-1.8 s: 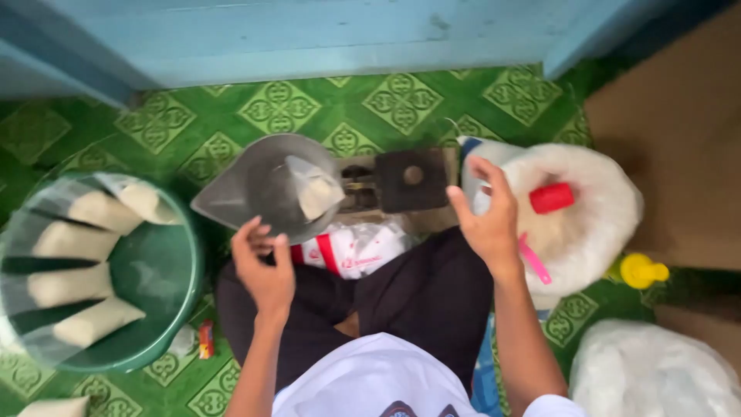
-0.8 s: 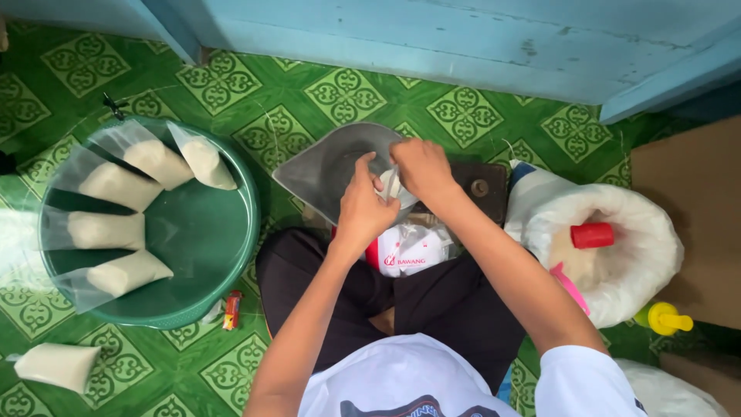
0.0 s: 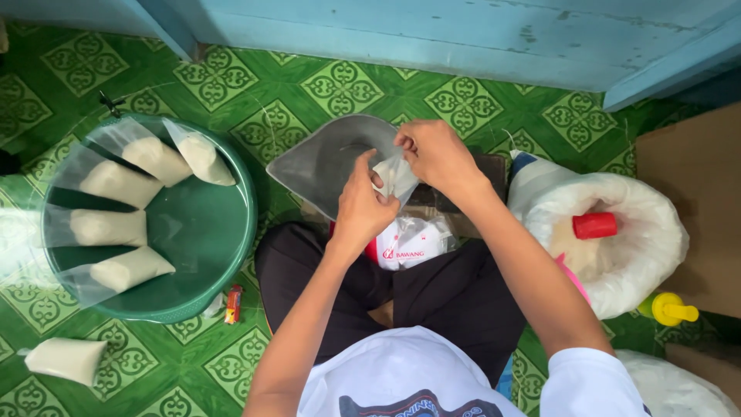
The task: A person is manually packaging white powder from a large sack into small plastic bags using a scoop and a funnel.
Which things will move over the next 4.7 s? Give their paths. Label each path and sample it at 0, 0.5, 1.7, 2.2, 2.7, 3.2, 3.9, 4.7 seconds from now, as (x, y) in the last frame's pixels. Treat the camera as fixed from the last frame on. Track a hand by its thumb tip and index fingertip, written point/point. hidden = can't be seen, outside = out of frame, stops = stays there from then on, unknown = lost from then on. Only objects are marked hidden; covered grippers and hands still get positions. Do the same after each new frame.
pink plastic scoop: (568, 273) (568, 273) (568, 273) (568, 273) (568, 273) (568, 273) (585, 265) (582, 263)
left hand: (389, 198)/(372, 154) (392, 178)/(367, 135) (389, 199)/(378, 145) (393, 167)/(383, 127) (377, 162)/(372, 122) (326, 285)/(317, 269) (333, 296)/(320, 284) (330, 297)/(318, 285)
right hand: (408, 155)/(403, 147) (424, 187)/(416, 165) (411, 159)/(405, 151) (418, 200)/(416, 192) (431, 202)/(429, 165) (584, 277)/(593, 272) (582, 305)/(599, 273) (584, 284)/(585, 271)

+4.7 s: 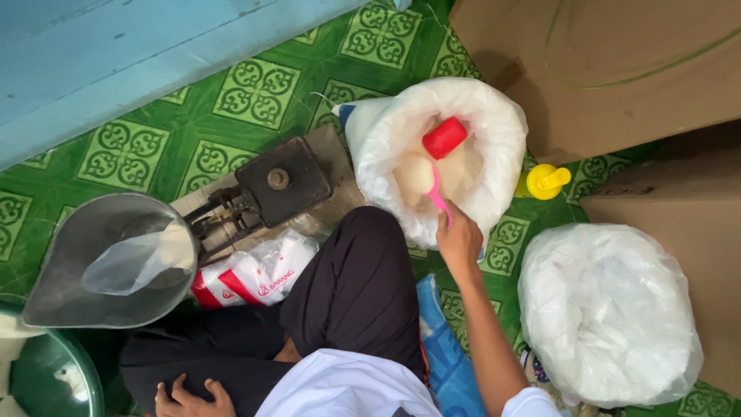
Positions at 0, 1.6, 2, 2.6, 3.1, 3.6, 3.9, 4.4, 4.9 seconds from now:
pink plastic scoop: (434, 193) (447, 198) (451, 192) (386, 192) (206, 257) (142, 280) (123, 285) (96, 292) (100, 281)
small clear plastic bag partly filled with powder: (145, 258) (145, 258) (145, 258) (145, 258) (145, 258) (126, 264) (114, 273) (102, 279) (54, 304)
left hand: (205, 383)/(184, 380) (206, 386)/(182, 382) (205, 385)/(180, 382) (135, 391)/(110, 387) (24, 349)/outside (68, 282)/(56, 244) (54, 273)/(51, 237) (72, 266)/(63, 227) (13, 293)/(17, 269)
right hand: (443, 214)/(441, 199) (457, 219)/(459, 210) (469, 213)/(471, 204) (422, 208)/(424, 189) (228, 262)/(221, 248) (158, 285)/(150, 271) (133, 290)/(128, 273) (98, 296)/(95, 287) (103, 283)/(102, 272)

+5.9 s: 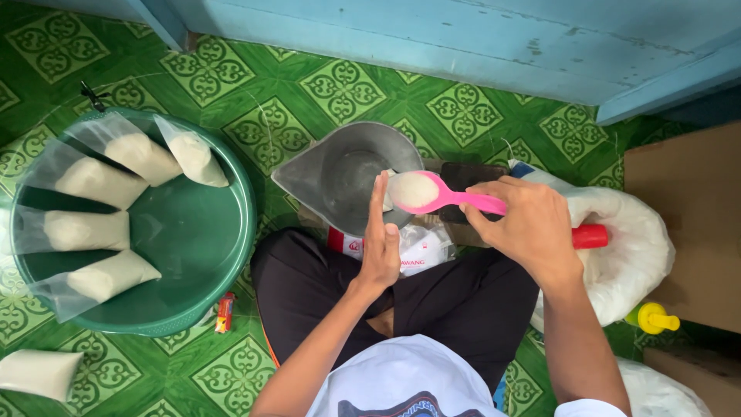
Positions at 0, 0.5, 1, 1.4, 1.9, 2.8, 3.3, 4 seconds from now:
pink plastic scoop: (443, 197) (445, 195) (440, 192) (420, 192) (466, 194) (600, 299) (562, 270) (563, 279)
left hand: (391, 226)/(379, 177) (390, 224)/(380, 179) (392, 225)/(383, 178) (383, 227)/(377, 179) (372, 239)/(364, 186) (333, 311)/(308, 286) (340, 304)/(312, 283) (386, 292)/(386, 275)
right hand: (467, 202)/(470, 196) (469, 202)/(475, 197) (459, 199)/(462, 194) (436, 202)/(442, 207) (487, 203)/(493, 192) (605, 312)/(608, 310) (558, 281)/(561, 276) (598, 259)/(625, 242)

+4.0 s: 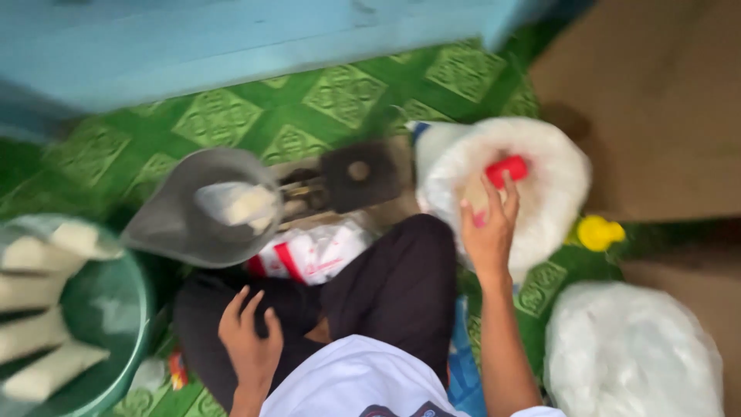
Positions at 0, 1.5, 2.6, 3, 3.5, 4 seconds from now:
pink plastic scoop: (479, 219) (479, 219) (479, 219) (479, 219) (482, 220) (508, 207)
small clear plastic bag partly filled with powder: (241, 205) (249, 190) (247, 203) stops
left hand: (266, 310)/(260, 293) (244, 236)/(222, 222) (229, 236)/(212, 226) (250, 304)/(238, 289) (267, 336)/(238, 326) (268, 333)/(242, 326)
right hand: (466, 203)/(483, 177) (241, 189)/(243, 171) (239, 199)/(233, 187) (437, 214)/(434, 202) (489, 231)/(496, 236) (524, 236)/(522, 234)

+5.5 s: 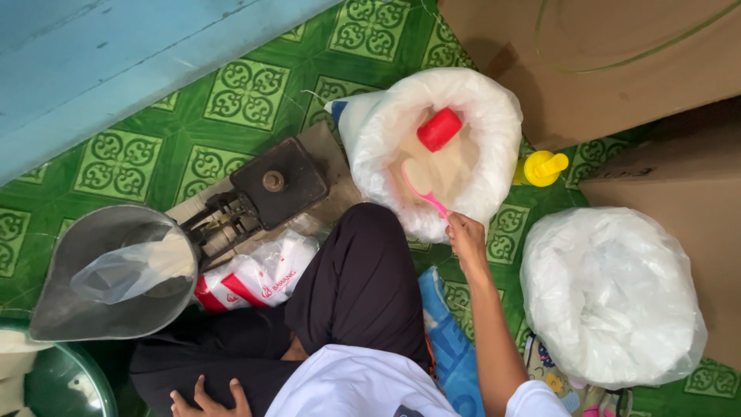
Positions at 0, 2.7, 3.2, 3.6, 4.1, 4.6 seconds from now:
pink plastic scoop: (427, 193) (303, 204) (193, 234) (175, 257) (176, 258) (148, 271)
right hand: (448, 214)/(439, 220) (348, 205)/(343, 205) (226, 223)/(236, 220) (194, 250)/(205, 240) (198, 260)/(204, 245) (167, 275)/(169, 257)

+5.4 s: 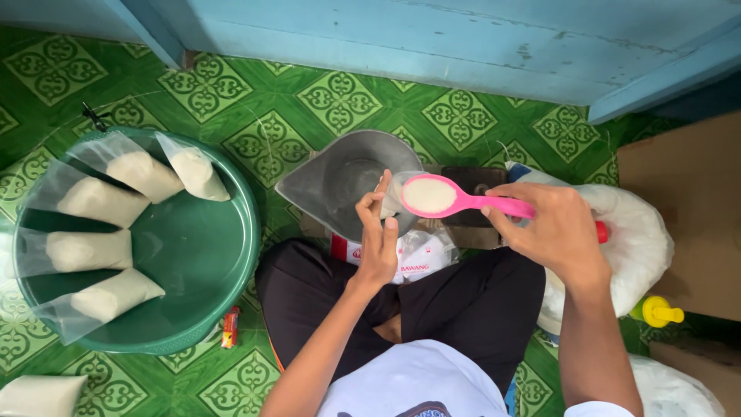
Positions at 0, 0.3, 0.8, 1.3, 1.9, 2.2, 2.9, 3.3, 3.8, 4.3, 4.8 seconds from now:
pink plastic scoop: (462, 202) (460, 195) (444, 194) (440, 194) (437, 191) (429, 192) (417, 193) (433, 194) (554, 213) (620, 287) (572, 257)
left hand: (390, 219)/(388, 202) (391, 220)/(390, 198) (391, 219)/(391, 193) (374, 219)/(377, 191) (347, 226)/(348, 198) (347, 228)/(350, 200) (354, 215)/(359, 196) (357, 218)/(361, 197) (362, 246)/(354, 225) (362, 306)/(342, 286) (337, 318)/(307, 297)
right hand: (490, 206)/(491, 192) (487, 201)/(487, 189) (470, 200)/(469, 190) (465, 199)/(465, 191) (462, 196)/(464, 190) (447, 206)/(449, 200) (431, 199)/(437, 196) (449, 202)/(454, 197) (585, 227)/(586, 216) (624, 310)/(624, 299) (571, 277)/(568, 269)

